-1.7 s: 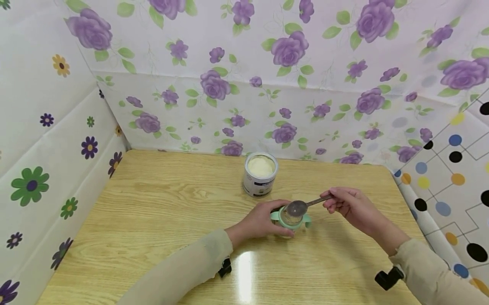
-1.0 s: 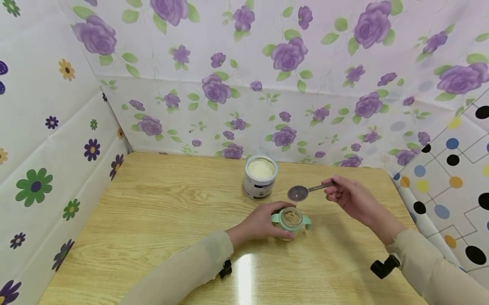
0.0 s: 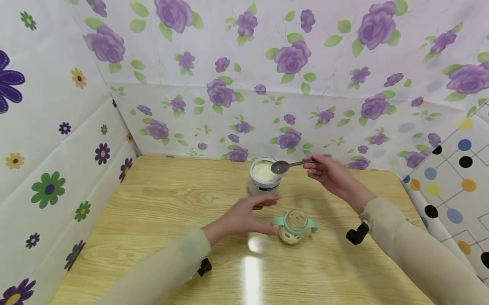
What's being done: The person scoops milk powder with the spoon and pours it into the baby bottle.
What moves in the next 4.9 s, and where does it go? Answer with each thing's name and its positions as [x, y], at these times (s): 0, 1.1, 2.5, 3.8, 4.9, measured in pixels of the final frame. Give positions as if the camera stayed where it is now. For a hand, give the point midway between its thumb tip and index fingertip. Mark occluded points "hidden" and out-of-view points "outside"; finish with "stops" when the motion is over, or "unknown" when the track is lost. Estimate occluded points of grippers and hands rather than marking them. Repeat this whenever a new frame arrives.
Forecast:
brown long-handled spoon: [291, 164] [279, 164] [270, 175] [276, 169] [277, 169]
left hand: [275, 213] [257, 174] stops
right hand: [305, 157] [286, 157] [272, 171] [287, 161] [289, 162]

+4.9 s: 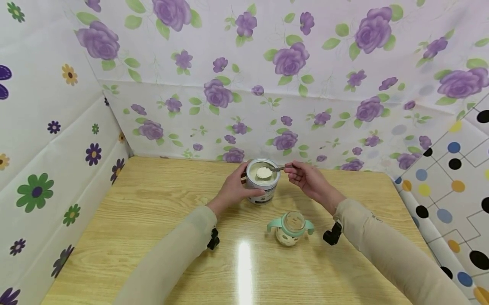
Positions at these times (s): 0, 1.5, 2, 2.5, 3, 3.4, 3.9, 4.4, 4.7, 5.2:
brown long-handled spoon: [274, 170] [275, 170] [280, 165] [303, 180] [311, 206] [310, 212] [308, 214] stops
left hand: [256, 175] [295, 221] stops
right hand: [286, 163] [286, 162] [293, 158] [318, 172] [326, 195] [324, 201] [319, 204] [312, 210] stops

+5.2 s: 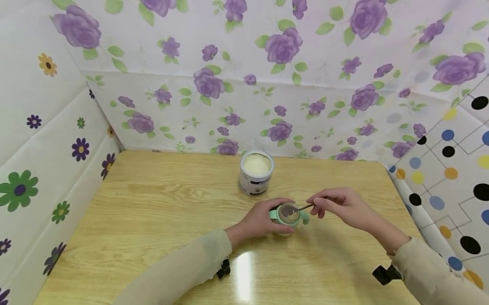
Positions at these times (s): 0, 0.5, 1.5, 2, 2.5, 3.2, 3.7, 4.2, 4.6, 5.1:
brown long-handled spoon: [300, 208] [303, 205] [301, 206] [301, 205] [304, 197] [288, 161] [269, 157] [265, 169] [265, 172] [265, 165]
left hand: [291, 214] [291, 215] [286, 214] [264, 202] [245, 166] [251, 167] stops
right hand: [308, 200] [313, 191] [312, 191] [312, 191] [317, 183] [300, 151] [272, 153] [269, 164] [269, 164] [275, 157]

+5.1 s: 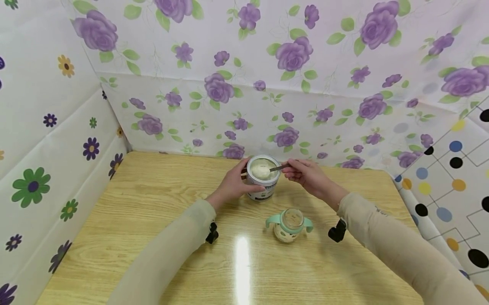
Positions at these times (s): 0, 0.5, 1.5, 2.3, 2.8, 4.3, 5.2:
brown long-handled spoon: [272, 169] [273, 167] [276, 168] [276, 168] [275, 167] [301, 173] [309, 210]
left hand: [258, 172] [258, 172] [258, 172] [257, 172] [243, 175] [292, 221] [293, 220]
right hand: [282, 162] [285, 161] [287, 162] [287, 161] [287, 160] [315, 167] [321, 199]

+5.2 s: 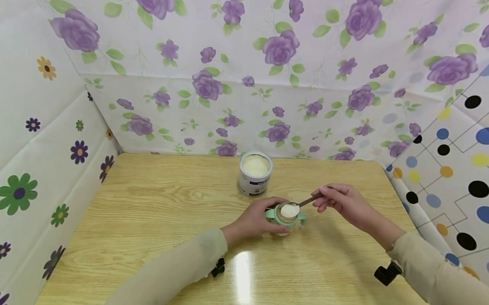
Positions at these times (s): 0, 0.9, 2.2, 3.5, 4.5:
brown long-handled spoon: [301, 204] [297, 207] [300, 204] [302, 200] [283, 160]
left hand: [286, 215] [287, 216] [287, 216] [257, 194] [248, 168]
right hand: [313, 192] [304, 198] [309, 190] [311, 181] [295, 147]

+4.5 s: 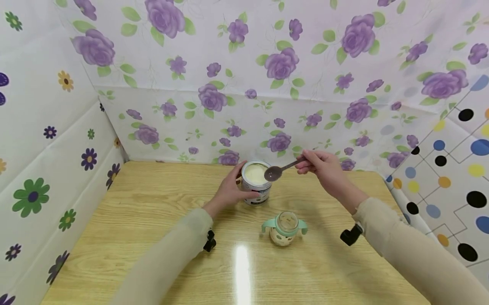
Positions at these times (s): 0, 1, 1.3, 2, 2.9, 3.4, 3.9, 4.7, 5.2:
brown long-handled spoon: [284, 168] [261, 168] [264, 169] [267, 178] [267, 170] stops
left hand: [250, 176] [254, 177] [253, 177] [253, 177] [253, 177] [253, 177] [253, 177] [239, 186] [274, 212]
right hand: [295, 155] [264, 164] [267, 167] [268, 170] [277, 165] stops

